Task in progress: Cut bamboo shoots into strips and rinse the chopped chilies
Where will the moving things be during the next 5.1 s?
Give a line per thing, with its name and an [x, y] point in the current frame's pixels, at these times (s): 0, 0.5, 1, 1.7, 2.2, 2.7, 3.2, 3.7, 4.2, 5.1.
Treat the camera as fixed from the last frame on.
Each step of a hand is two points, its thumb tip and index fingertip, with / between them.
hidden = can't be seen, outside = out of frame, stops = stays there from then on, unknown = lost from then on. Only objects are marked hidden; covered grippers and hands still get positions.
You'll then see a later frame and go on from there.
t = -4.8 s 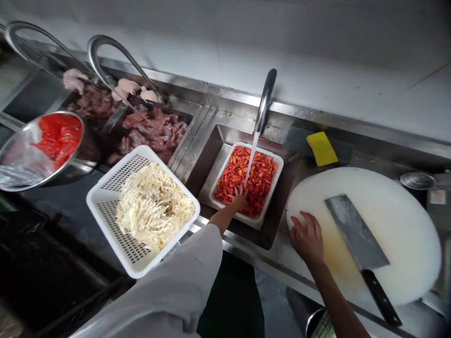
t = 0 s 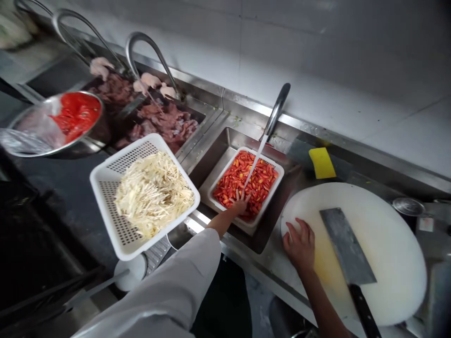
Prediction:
left hand: [251, 217]/[251, 195] [248, 195]/[250, 189] [246, 198]/[247, 192] [254, 203]/[251, 193] [246, 183]/[246, 183] unknown

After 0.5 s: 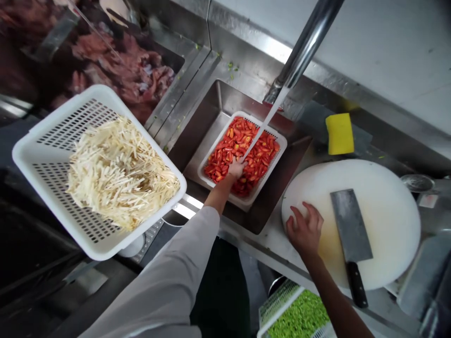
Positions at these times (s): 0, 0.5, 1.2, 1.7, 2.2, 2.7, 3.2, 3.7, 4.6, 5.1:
left hand: [244, 172]/[246, 165] [243, 176]/[243, 169] [251, 181]/[248, 169] [242, 159]/[242, 159] unknown

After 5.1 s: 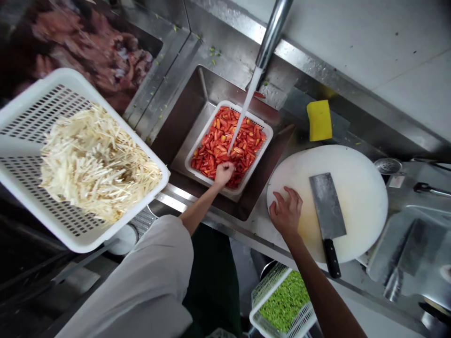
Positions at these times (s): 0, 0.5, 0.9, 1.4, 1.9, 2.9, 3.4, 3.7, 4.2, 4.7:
left hand: [234, 158]/[235, 163] [246, 158]/[250, 155] [244, 152]/[247, 151] [242, 152]/[242, 154] [253, 143]/[254, 145] [251, 147]/[253, 147] [242, 153]/[246, 150] [243, 172]/[243, 160] [250, 160]/[255, 153] [231, 154]/[233, 151]

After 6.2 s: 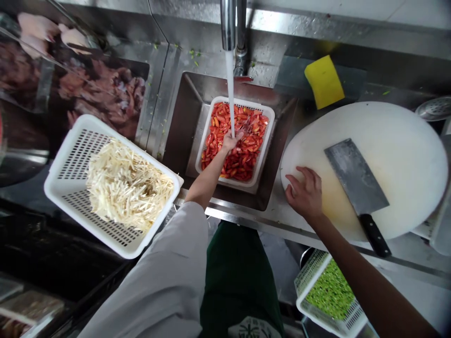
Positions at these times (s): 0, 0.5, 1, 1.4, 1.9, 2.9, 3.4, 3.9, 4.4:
chopped red chilies: [235, 142] [238, 143] [236, 142] [236, 141] [239, 142] [245, 146] stops
chrome gooseneck faucet spout: [228, 20] [228, 20] [228, 20] [228, 20] [228, 20] [228, 20] outside [249, 15] outside
left hand: [242, 133]/[240, 133] [225, 117]/[230, 127] [234, 166]/[224, 148] [231, 175]/[225, 154] [232, 147]/[228, 145] [209, 58]/[223, 69] outside [254, 14]/outside [202, 4]/outside

